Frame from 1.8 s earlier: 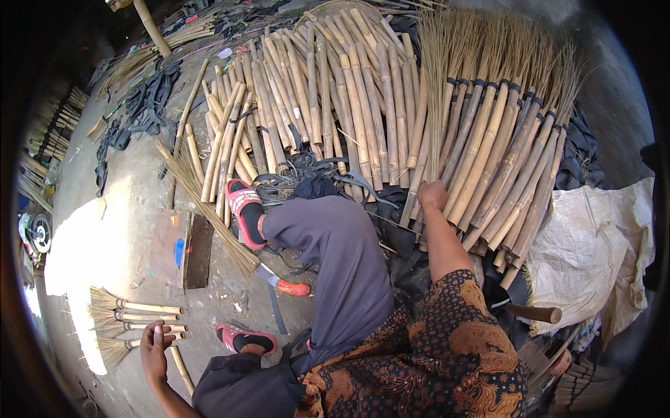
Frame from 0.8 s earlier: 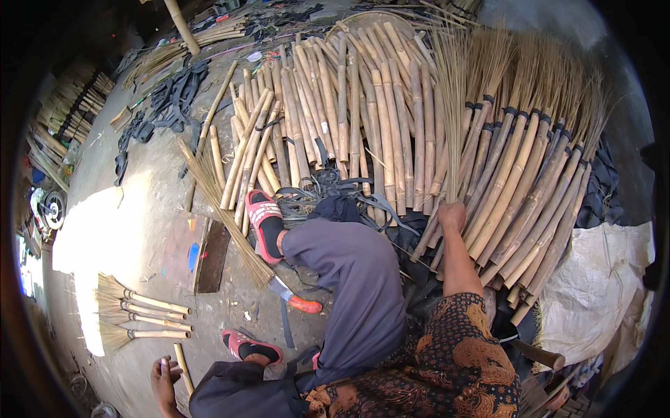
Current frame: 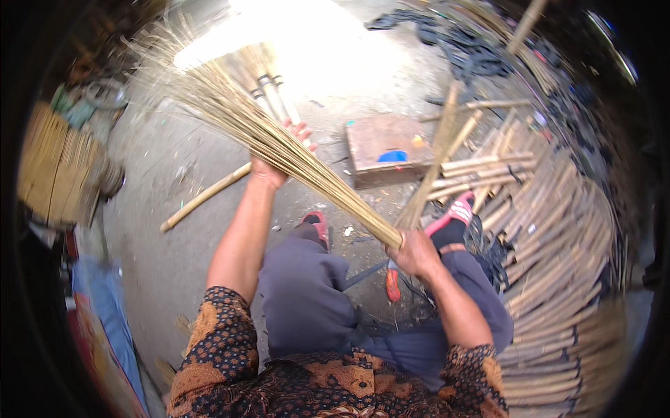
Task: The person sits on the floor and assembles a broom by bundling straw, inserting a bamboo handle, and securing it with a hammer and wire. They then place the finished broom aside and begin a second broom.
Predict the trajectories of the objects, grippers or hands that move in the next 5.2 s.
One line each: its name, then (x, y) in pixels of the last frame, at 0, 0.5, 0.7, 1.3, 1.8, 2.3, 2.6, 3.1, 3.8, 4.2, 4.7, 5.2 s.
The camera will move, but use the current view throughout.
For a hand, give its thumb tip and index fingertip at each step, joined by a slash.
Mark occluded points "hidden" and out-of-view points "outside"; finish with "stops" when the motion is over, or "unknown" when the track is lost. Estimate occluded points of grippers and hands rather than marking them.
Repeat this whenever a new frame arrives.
bundle of straw: (281, 148) (342, 122) (274, 154) (265, 169) (281, 171) (258, 172) (258, 209) (345, 229) (340, 232) (342, 234) (286, 256) (293, 255)
bamboo broom handle with straw tuft: (428, 282) (258, 183) (251, 173) (294, 219) (306, 212) (360, 191) (389, 180) (432, 176) (433, 188) (418, 183) (417, 182) (425, 182)
black rubber strip: hidden hidden hidden hidden hidden hidden hidden hidden (415, 267) (373, 244) (334, 207) (353, 231)
left hand: (261, 121)/(292, 120) (257, 184)/(280, 180) (251, 186)/(278, 178) (307, 189)/(302, 184) (315, 192)/(308, 179) (262, 179)/(245, 178) (254, 225)/(254, 198) (327, 253)/(324, 249) (317, 303)/(313, 300) (328, 283)/(324, 282) (339, 237)/(334, 240) (337, 242)/(335, 241)
right hand: (385, 249)/(389, 240) (350, 212)/(358, 210) (327, 227)/(338, 216) (316, 207)/(315, 201) (307, 226)/(303, 208) (298, 207)/(300, 197) (281, 210)/(279, 204) (356, 247)/(358, 237) (407, 270)/(412, 271) (370, 257)/(371, 254) (332, 216)/(339, 212) (370, 208)/(349, 218)

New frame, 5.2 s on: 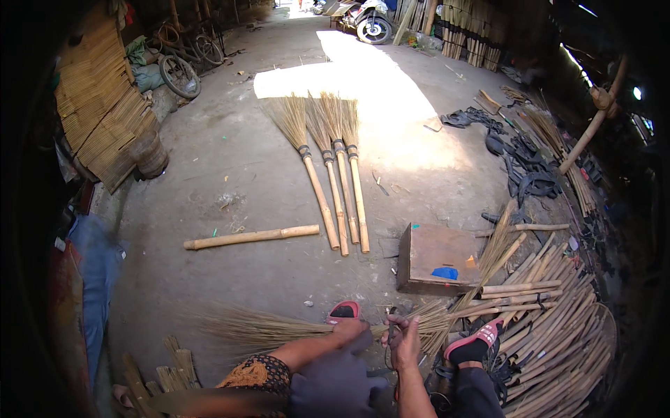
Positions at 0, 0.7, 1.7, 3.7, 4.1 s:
bundle of straw: (314, 331) (320, 330) (321, 331) (402, 338) (323, 334)
bamboo broom handle with straw tuft: (476, 311) (475, 313) (470, 315) (499, 323) (483, 326)
black rubber strip: (392, 336) (370, 351) (489, 241) (389, 335) (389, 333)
left hand: (363, 335)/(360, 332) (364, 337)/(360, 334) (365, 333)/(362, 333) (382, 352)/(377, 346) (381, 341)/(376, 343)
right hand: (416, 321)/(391, 322) (369, 343)/(365, 350) (510, 238)/(501, 234) (398, 348)/(403, 348) (401, 318)/(387, 336)

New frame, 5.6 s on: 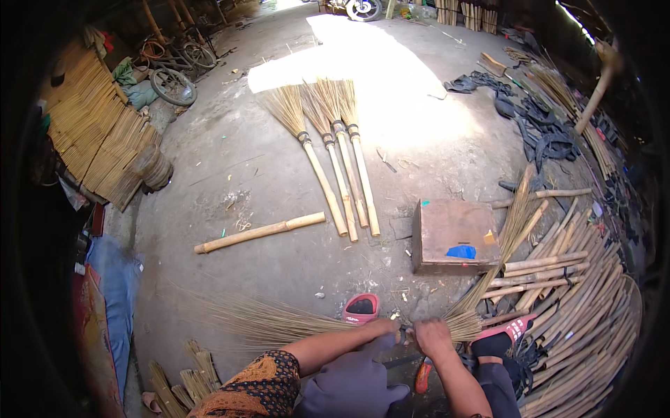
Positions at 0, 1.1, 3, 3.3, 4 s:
bundle of straw: (330, 327) (414, 326) (396, 318) (395, 321) (402, 328)
bamboo broom handle with straw tuft: (500, 318) (495, 301) (500, 303) (501, 314) (492, 333)
knife with orange handle: (423, 371) (423, 371) (423, 371) (423, 371) (431, 383)
left hand: (397, 345)/(392, 340) (402, 336)/(389, 327) (382, 329)/(384, 319) (382, 332)/(384, 321) (390, 335)/(393, 322)
right hand: (411, 334)/(419, 330) (397, 345)/(404, 346) (491, 317)/(490, 313) (432, 363)/(443, 369) (418, 383)/(416, 387)

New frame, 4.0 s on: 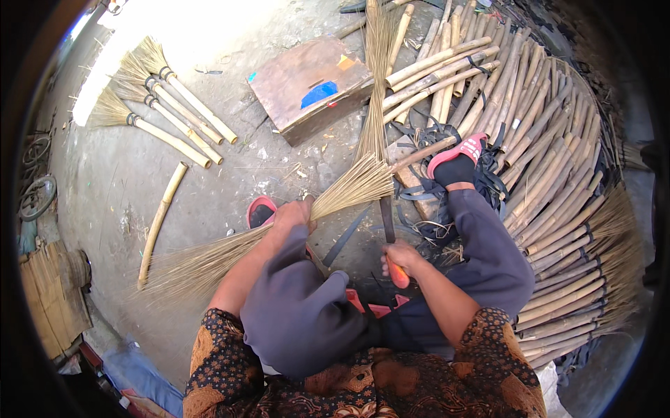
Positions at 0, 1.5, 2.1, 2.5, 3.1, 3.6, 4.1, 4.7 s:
bundle of straw: (320, 206) (242, 251) (238, 253) (232, 253) (226, 258) (225, 263) (230, 257) (219, 270)
bamboo broom handle with straw tuft: (419, 156) (397, 172) (397, 171) (389, 175) (388, 177) (397, 171) (390, 175) (390, 176)
knife with orange handle: (390, 240) hidden (401, 224) (387, 230) (358, 229) (379, 222) (363, 230) (361, 229)
left hand: (313, 221)/(307, 206) (324, 228)/(317, 217) (327, 232)/(318, 224) (319, 231)/(314, 214) (324, 234)/(318, 219) (325, 232)/(327, 225) (318, 228)/(311, 206) (328, 233)/(329, 222)
right hand: (381, 247)/(384, 250) (388, 241)/(391, 240) (398, 233)/(401, 232) (389, 230)/(393, 233) (369, 249)/(374, 249) (394, 238)/(400, 236) (373, 240)/(378, 239) (376, 245)/(381, 244)

